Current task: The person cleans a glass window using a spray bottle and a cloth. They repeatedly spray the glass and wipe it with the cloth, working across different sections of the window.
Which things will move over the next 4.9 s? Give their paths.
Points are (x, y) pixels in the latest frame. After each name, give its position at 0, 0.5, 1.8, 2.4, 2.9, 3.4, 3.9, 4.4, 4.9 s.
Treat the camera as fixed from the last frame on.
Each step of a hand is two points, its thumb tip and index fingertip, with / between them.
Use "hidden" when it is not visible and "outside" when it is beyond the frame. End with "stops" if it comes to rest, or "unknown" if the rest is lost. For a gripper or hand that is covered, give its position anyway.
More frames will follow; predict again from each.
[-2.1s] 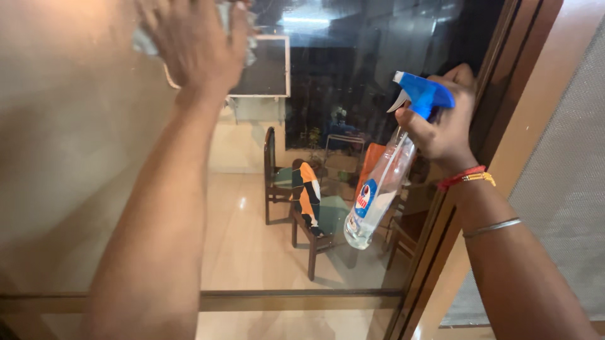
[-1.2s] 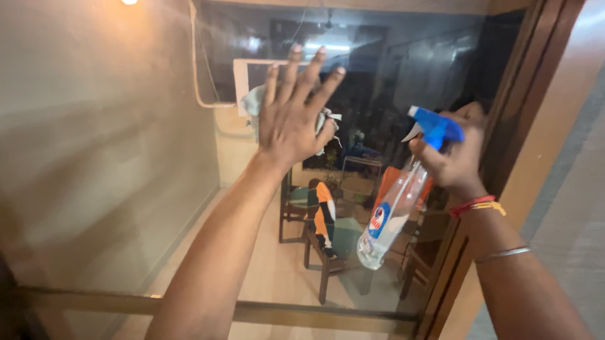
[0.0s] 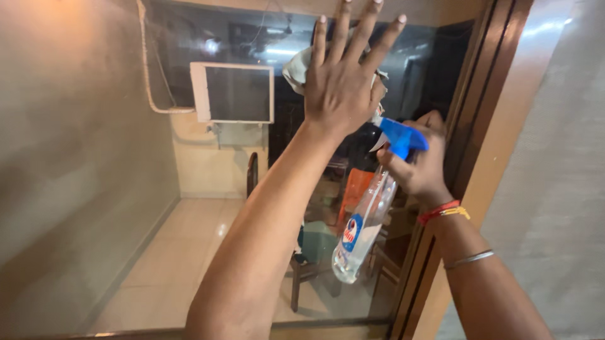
clear spray bottle with blue trigger: (376, 202) (377, 201) (379, 202) (378, 204) (378, 207) (379, 214) stops
pale grey-green cloth: (333, 76) (342, 91) (314, 189) (285, 119) (229, 87) (218, 58) (227, 51) (301, 92) (395, 42)
left hand: (376, 79)/(400, 23) (383, 96)/(410, 47) (353, 189)/(366, 154) (336, 120)/(328, 70) (282, 77)/(265, 18) (261, 51)/(249, 46) (288, 45)/(280, 47) (332, 132)/(329, 91) (424, 86)/(429, 42)

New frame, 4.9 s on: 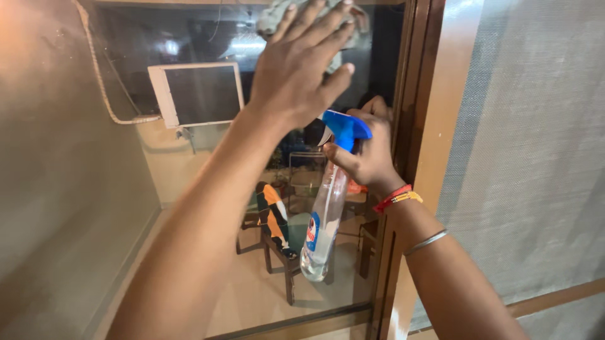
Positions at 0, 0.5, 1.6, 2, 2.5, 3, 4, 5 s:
clear spray bottle with blue trigger: (329, 198) (334, 196) (342, 191) (341, 189) (340, 189) (338, 195) (336, 201) (344, 209)
pale grey-green cloth: (315, 28) (355, 28) (135, 46) (75, 76) (241, 137) (229, 121) (269, 55) (374, 27)
left hand: (349, 69)/(348, 26) (380, 69)/(376, 47) (217, 74)/(173, 11) (163, 66)/(84, 36) (282, 180)/(276, 131) (273, 163)/(262, 116) (314, 81)/(319, 32) (423, 62)/outside
right hand: (327, 155)/(337, 138) (330, 150)/(337, 131) (342, 151)/(344, 141) (343, 151)/(342, 140) (343, 151)/(344, 142) (340, 158)/(343, 146) (335, 164)/(342, 151) (340, 156)/(342, 134)

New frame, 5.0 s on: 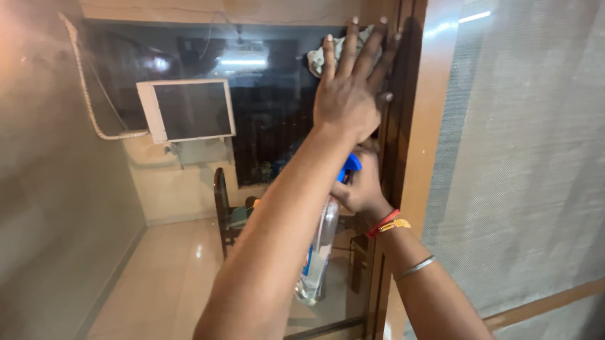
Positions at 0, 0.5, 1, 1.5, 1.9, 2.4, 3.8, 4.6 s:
pale grey-green cloth: (348, 59) (329, 55) (234, 30) (237, 38) (241, 48) (232, 46) (233, 83) (175, 78)
left hand: (393, 90)/(397, 37) (366, 92)/(378, 37) (285, 60)/(275, 0) (284, 63)/(278, 12) (258, 64)/(270, 24) (248, 61)/(256, 35) (239, 85)/(237, 78) (187, 67)/(169, 55)
right hand: (319, 176)/(321, 155) (317, 187)/(328, 173) (313, 184)/(323, 172) (313, 185)/(326, 172) (314, 187)/(324, 176) (315, 187)/(326, 177) (317, 186)/(319, 175) (321, 185)/(324, 170)

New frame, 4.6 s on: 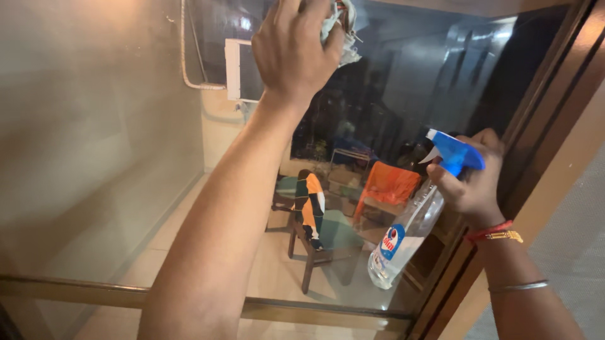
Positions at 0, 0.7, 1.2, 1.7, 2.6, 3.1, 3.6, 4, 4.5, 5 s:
clear spray bottle with blue trigger: (422, 212) (422, 213) (421, 213) (419, 219) (415, 227) (414, 222) (414, 223) (412, 226) stops
pale grey-green cloth: (321, 30) (322, 55) hidden hidden (367, 57) (372, 77) (386, 54) (385, 69) (378, 116) (376, 96)
left hand: (335, 21)/(326, 4) (331, 32)/(323, 29) unknown
right hand: (432, 176)/(437, 161) (433, 176)/(440, 167) (430, 179)/(436, 168) (430, 183)/(437, 170) (426, 192)/(433, 175) (423, 189)/(430, 177) (422, 192)/(431, 179) (418, 193)/(429, 178) (420, 195)/(427, 185) (418, 197)/(429, 189)

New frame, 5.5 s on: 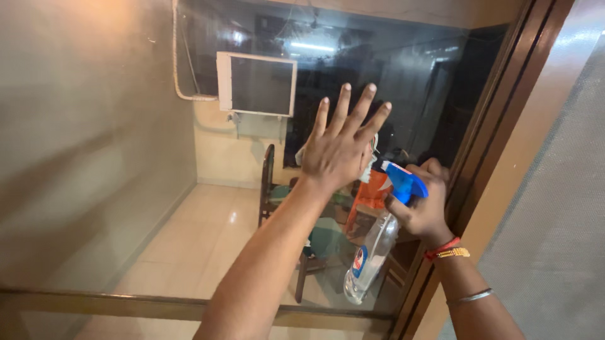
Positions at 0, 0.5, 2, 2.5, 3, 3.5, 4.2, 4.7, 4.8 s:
clear spray bottle with blue trigger: (381, 234) (381, 245) (378, 244) (375, 247) (375, 249) (375, 248) (379, 250) stops
pale grey-green cloth: (340, 154) (335, 180) (315, 225) (306, 249) (304, 267) (305, 275) (302, 284) (282, 262) (278, 238)
left hand: (369, 140)/(388, 103) (364, 168)/(384, 138) (349, 233)/(365, 212) (336, 262)/(359, 246) (329, 277)/(354, 266) (326, 289)/(339, 272) (317, 294)/(337, 289) (306, 263)/(319, 257) (305, 242)/(311, 233)
right hand: (386, 203)/(399, 193) (385, 213)/(390, 191) (379, 218)/(383, 191) (377, 222)/(382, 200) (376, 224)/(385, 206) (377, 226)/(385, 206) (380, 226)/(384, 202) (380, 225)/(390, 209) (380, 224)/(389, 206)

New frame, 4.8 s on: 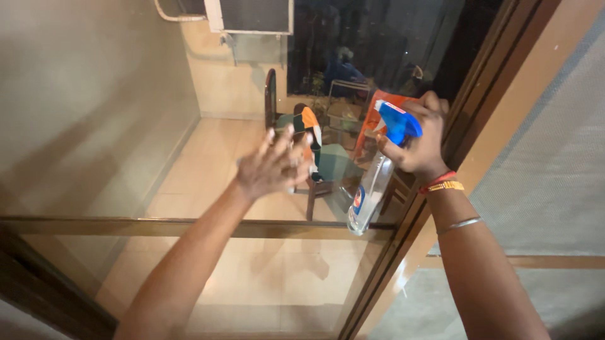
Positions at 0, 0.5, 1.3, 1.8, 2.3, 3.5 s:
pale grey-green cloth: (276, 165) outside outside outside (352, 35) outside
left hand: (304, 169)/(308, 158) outside (387, 69)/(416, 45) (406, 31)/outside (354, 116)/(372, 62) (204, 14)/outside
right hand: (379, 144)/(390, 125) (377, 142)/(380, 127) (380, 146)/(386, 127) (381, 147)/(389, 125) (383, 148)/(391, 125) (386, 148)/(396, 137)

